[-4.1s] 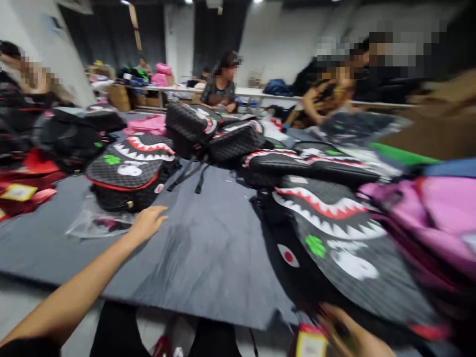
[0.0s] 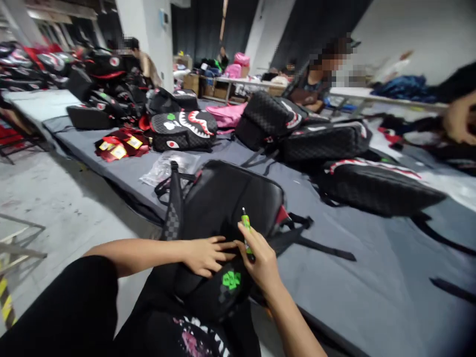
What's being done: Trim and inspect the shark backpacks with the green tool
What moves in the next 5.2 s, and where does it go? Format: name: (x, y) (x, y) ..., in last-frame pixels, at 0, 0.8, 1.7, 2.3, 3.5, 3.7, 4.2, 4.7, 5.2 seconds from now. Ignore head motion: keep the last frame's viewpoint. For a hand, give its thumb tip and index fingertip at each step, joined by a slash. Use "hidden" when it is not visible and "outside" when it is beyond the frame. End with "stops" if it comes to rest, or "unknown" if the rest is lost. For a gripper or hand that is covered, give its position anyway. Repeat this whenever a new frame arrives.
black checkered shark backpack: (227, 228) (222, 224) (222, 213) (223, 210) (223, 211) (222, 212) (216, 220) (249, 259) (243, 293)
green pen-shaped trimming tool: (247, 234) (262, 263) (284, 261) (274, 251) (275, 247) (277, 249) (274, 247) (366, 341) (273, 278)
left hand: (213, 282)/(219, 272) (263, 224)/(250, 210) (257, 228)/(247, 225) (258, 227)/(246, 226) (256, 226)/(247, 224) (255, 225)/(247, 222) (261, 223)/(248, 217) (308, 238)/(272, 228) (262, 231)/(272, 221)
right hand: (240, 243)/(239, 225) (256, 266)/(262, 252) (261, 240)/(258, 241) (255, 235)/(256, 237) (255, 232)/(255, 235) (255, 233)/(256, 236) (258, 235)/(256, 237) (310, 274)/(311, 256) (269, 258)/(265, 245)

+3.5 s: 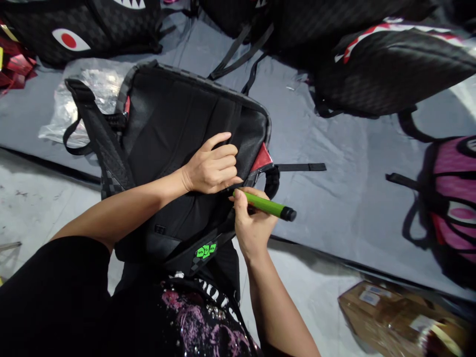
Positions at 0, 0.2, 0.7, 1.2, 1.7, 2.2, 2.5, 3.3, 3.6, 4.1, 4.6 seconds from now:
black checkered shark backpack: (190, 169) (189, 171) (180, 190) (235, 296) (228, 278) (238, 251) (230, 230) (229, 222) (229, 218) (230, 216) (229, 213)
green pen-shaped trimming tool: (266, 205) (268, 208) (266, 207) hidden (265, 257) (301, 260) (303, 238) (279, 219) (284, 220) (279, 215) (278, 212)

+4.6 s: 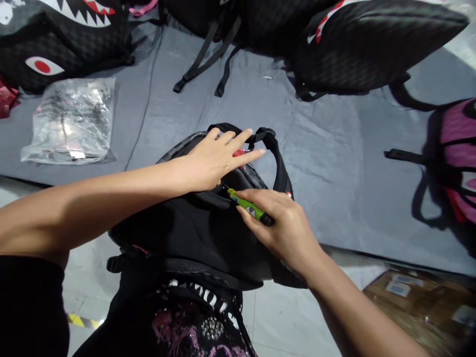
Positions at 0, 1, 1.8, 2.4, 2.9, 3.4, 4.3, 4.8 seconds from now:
black checkered shark backpack: (207, 213) (203, 216) (197, 219) (196, 229) (203, 241) (204, 246) (202, 235) (200, 234)
green pen-shaped trimming tool: (248, 206) (237, 206) (230, 203) (235, 213) (206, 209) (196, 204) (192, 202) (188, 199)
left hand: (221, 179)/(265, 149) (220, 172)/(258, 138) (218, 169)/(256, 139) (191, 187)/(234, 134) (172, 180)/(207, 140) (172, 182)/(210, 138) (164, 177)/(200, 128) (166, 174)/(198, 135)
right hand: (241, 205)/(233, 195) (226, 200)/(217, 193) (226, 200)/(217, 193) (224, 210)/(215, 200) (201, 210)/(194, 199) (188, 204)/(181, 194) (182, 200)/(177, 189) (177, 195)/(174, 186)

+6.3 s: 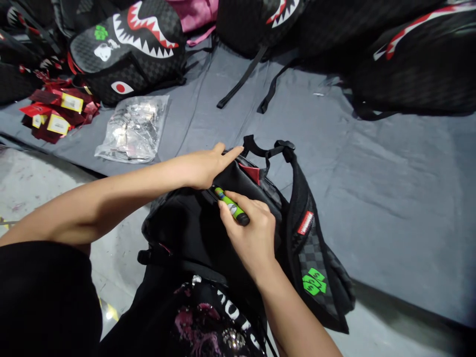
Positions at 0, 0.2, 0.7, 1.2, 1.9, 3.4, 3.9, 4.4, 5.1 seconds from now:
black checkered shark backpack: (234, 240) (233, 239) (232, 240) (232, 241) (231, 239) hidden hidden (190, 247) (222, 250)
green pen-shaped trimming tool: (232, 206) (235, 208) (234, 208) (235, 209) (234, 207) hidden hidden (274, 234) (260, 198)
clear plastic bag of cards: (134, 129) (134, 129) (134, 129) (134, 129) (134, 129) (132, 134) (131, 137) (126, 134) (126, 134)
left hand: (208, 178)/(241, 148) (209, 179)/(241, 148) (209, 181)/(241, 149) (208, 179)/(241, 149) (209, 180)/(241, 149) (139, 149)/(137, 151) (137, 151)/(137, 154) (129, 161)/(128, 168) (201, 197)/(190, 161)

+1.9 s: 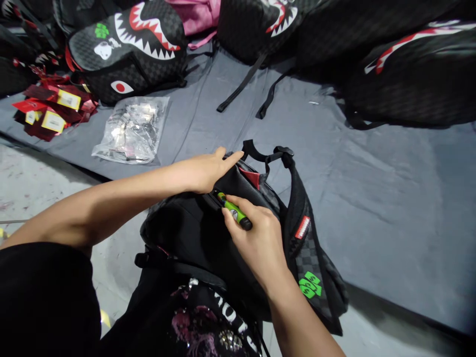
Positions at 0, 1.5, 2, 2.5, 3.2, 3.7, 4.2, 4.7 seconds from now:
black checkered shark backpack: (231, 243) hidden hidden (192, 251) (222, 254) (221, 250) (219, 253) (221, 254)
green pen-shaped trimming tool: (234, 211) hidden hidden (278, 240) (260, 203) (247, 201) (235, 200) (277, 206)
left hand: (210, 183)/(241, 154) (138, 150)/(136, 151) (136, 152)/(135, 154) (129, 162)/(128, 169) (202, 200)/(191, 164) stops

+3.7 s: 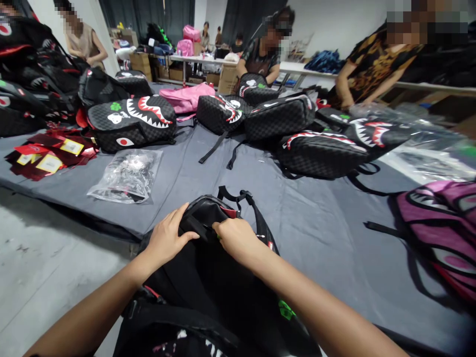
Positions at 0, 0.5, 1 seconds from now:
green pen-shaped trimming tool: (228, 231) (220, 231) (249, 234)

